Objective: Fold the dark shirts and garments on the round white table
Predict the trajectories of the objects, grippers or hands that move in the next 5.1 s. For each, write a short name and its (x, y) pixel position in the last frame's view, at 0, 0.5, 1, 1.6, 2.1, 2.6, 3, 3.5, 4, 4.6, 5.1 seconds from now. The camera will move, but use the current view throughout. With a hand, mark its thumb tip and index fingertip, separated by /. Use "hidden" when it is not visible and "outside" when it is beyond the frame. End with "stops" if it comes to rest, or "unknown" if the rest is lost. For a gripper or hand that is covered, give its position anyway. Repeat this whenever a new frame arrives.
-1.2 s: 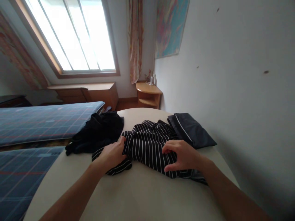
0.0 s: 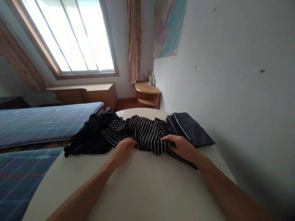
black shirt with white stripes: (147, 135) (146, 135) (142, 132) (148, 137) (146, 141) (143, 145) (141, 142) (132, 157) (132, 152) (130, 151) (143, 162)
left hand: (134, 142)/(137, 143) (136, 143)/(129, 125) (129, 134)/(116, 118) (129, 134)/(118, 118) (131, 138)/(121, 124) unknown
right hand: (170, 145)/(161, 141) (168, 136)/(168, 135) (164, 146)/(162, 145) (176, 129)/(179, 138) (169, 140)/(164, 140) (160, 163)/(155, 150) (161, 146)/(160, 147) (157, 156)/(152, 151) (164, 141)/(159, 140) (157, 153)/(151, 152) (160, 143)/(160, 132)

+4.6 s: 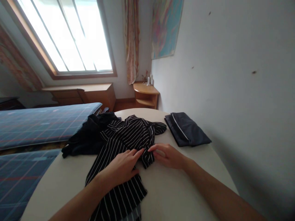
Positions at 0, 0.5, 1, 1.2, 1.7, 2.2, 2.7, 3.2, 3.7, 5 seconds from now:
black shirt with white stripes: (129, 150) (142, 161) (145, 164) (141, 172) (146, 173) (147, 176) (146, 186) (145, 184) (141, 170) (134, 168)
left hand: (136, 168)/(144, 150) (148, 210)/(164, 192) (148, 178)/(154, 168) (134, 143)/(135, 131) (136, 148)/(132, 157) (130, 156)/(131, 152) (147, 164)/(149, 141) (136, 150)/(143, 150) (118, 128)/(117, 125) (102, 122)/(98, 121)
right hand: (156, 152)/(149, 151) (159, 143)/(158, 131) (159, 150)/(154, 150) (155, 160)/(151, 161) (164, 135)/(163, 135) (161, 144)/(162, 139) (152, 156)/(147, 148) (156, 155)/(152, 149) (165, 143)/(163, 137) (166, 154)/(161, 137)

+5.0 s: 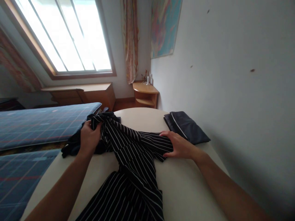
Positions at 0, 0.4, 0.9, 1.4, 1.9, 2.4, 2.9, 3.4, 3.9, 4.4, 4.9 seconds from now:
black shirt with white stripes: (134, 167) (135, 162) (138, 164) (139, 165) (148, 168) (151, 171) (150, 171) (147, 171) (130, 163) (132, 165) (126, 160)
left hand: (101, 122)/(97, 121) (100, 121)/(96, 120) (100, 123)/(91, 125) unknown
right hand: (165, 153)/(160, 136) (174, 133)/(171, 130) (187, 123)/(184, 120) (187, 118)/(190, 117) (173, 129)/(169, 125) (152, 145)/(148, 143) (179, 124)/(178, 122) (179, 126)/(175, 124) (163, 138)/(159, 135) (160, 143)/(156, 140) (182, 129)/(183, 123)

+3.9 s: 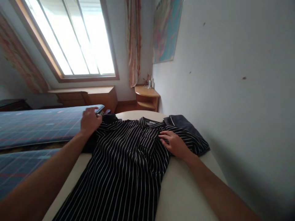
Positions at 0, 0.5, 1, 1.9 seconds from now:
left hand: (100, 114)/(98, 109) (138, 146)/(139, 137) (152, 165)/(153, 152) (152, 185)/(156, 185)
right hand: (162, 139)/(158, 137) (158, 145)/(155, 141) (180, 132)/(181, 126) (164, 132)/(164, 133)

